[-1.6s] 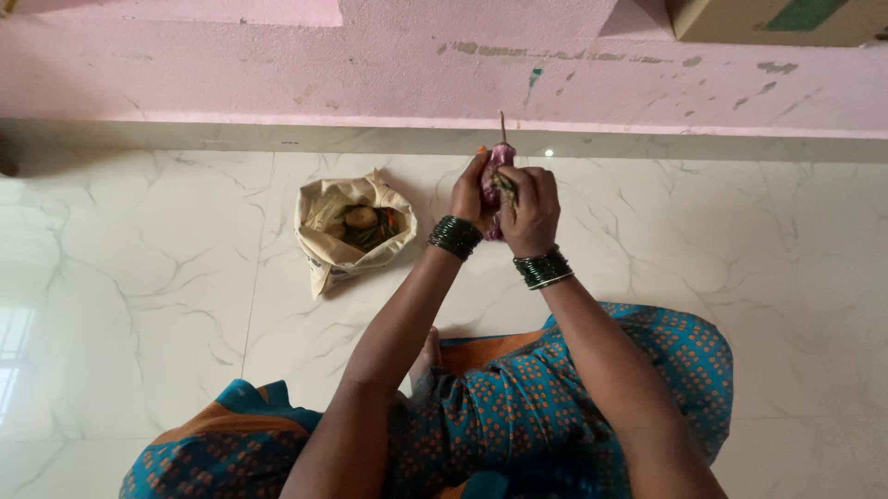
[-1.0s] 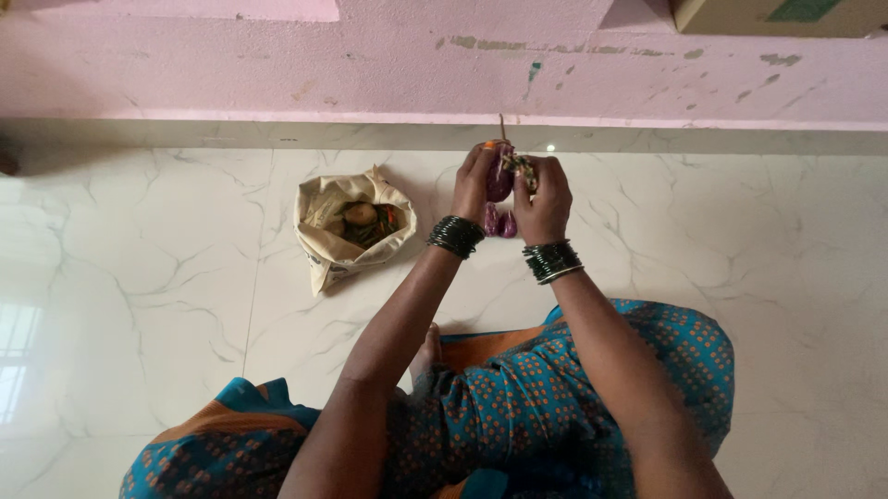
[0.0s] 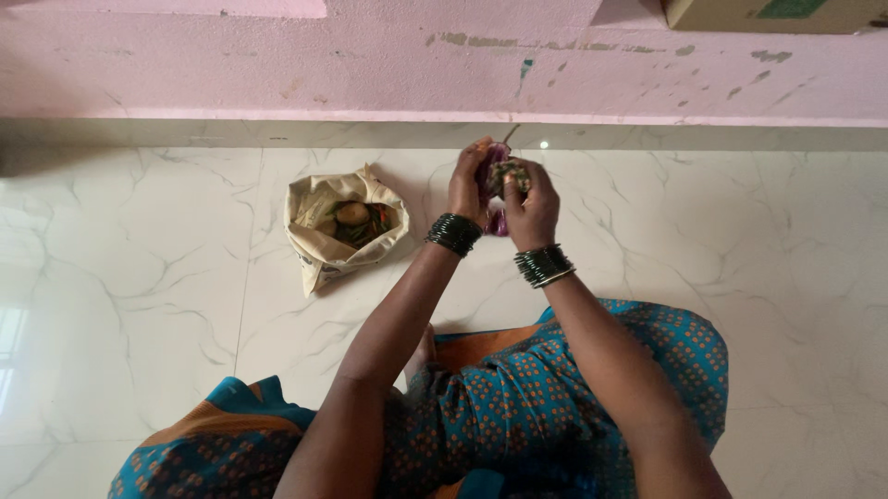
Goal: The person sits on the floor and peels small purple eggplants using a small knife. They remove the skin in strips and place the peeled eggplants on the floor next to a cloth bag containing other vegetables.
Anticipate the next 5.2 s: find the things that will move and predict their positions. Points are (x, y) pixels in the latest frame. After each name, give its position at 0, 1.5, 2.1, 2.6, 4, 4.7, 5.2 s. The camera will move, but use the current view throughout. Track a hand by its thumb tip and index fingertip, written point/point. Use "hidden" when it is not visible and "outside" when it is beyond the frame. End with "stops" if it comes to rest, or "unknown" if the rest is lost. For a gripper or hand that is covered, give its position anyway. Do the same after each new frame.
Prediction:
small crumpled greenish-brown cloth: (509, 176) (507, 173) (491, 176) (481, 187) (505, 177) stops
left hand: (479, 151)/(487, 142) (480, 159)/(486, 146) (476, 154)/(488, 150) (459, 150)/(480, 152) (466, 152)/(481, 151) (476, 149)/(488, 150) (474, 148)/(485, 145)
right hand: (509, 174)/(514, 161) (505, 175)/(512, 164) (503, 179)/(502, 165) (489, 193)/(490, 179) (500, 184)/(502, 166) (501, 188)/(496, 168) (505, 189)/(502, 173)

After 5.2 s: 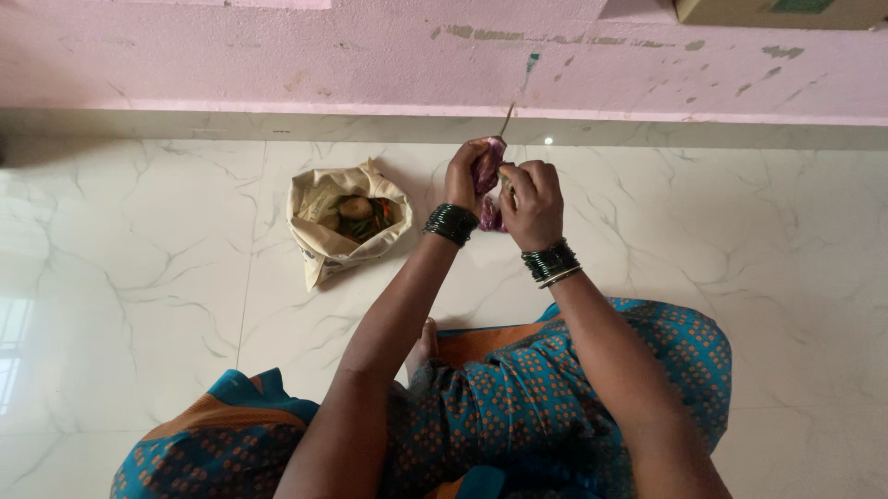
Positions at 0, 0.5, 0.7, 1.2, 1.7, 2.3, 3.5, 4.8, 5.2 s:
small crumpled greenish-brown cloth: (506, 176) (498, 180) (490, 175) (476, 182) (498, 174) (521, 166) (495, 168) (515, 163) (477, 178)
left hand: (478, 144)/(488, 141) (472, 141)/(483, 138) (465, 139)/(482, 135) (464, 139)/(475, 136) (474, 144)/(492, 139) (486, 153)/(503, 151) (477, 146)/(495, 143) (488, 150)/(504, 148) (458, 139)/(477, 131)
right hand: (509, 185)/(505, 169) (501, 187)/(498, 172) (497, 191)/(492, 174) (486, 200)/(477, 182) (503, 184)/(497, 165) (517, 167)/(517, 151) (503, 177)/(499, 162) (519, 166)/(517, 152) (493, 187)/(483, 171)

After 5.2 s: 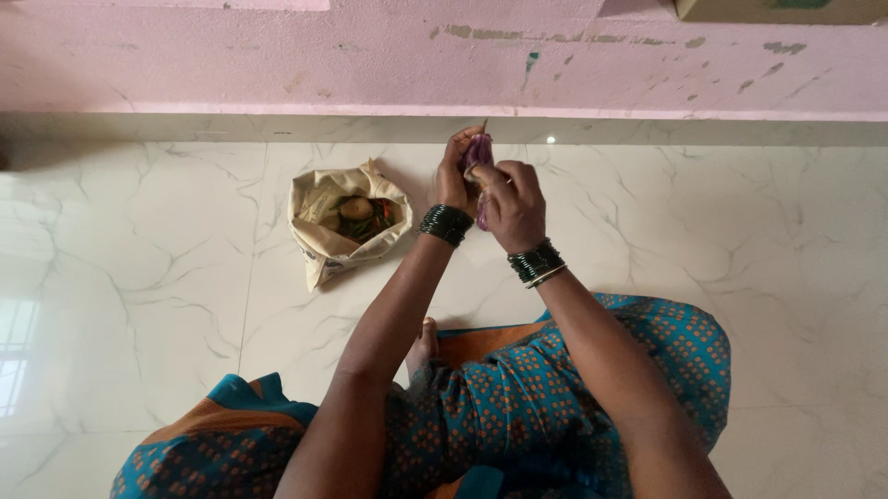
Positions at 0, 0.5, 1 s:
small crumpled greenish-brown cloth: (475, 177) (473, 176) (502, 169)
left hand: (456, 138)/(475, 130) (466, 139)/(478, 138) (476, 133)/(502, 125)
right hand: (490, 186)/(480, 169) (483, 185)/(473, 173) (509, 175)/(505, 164)

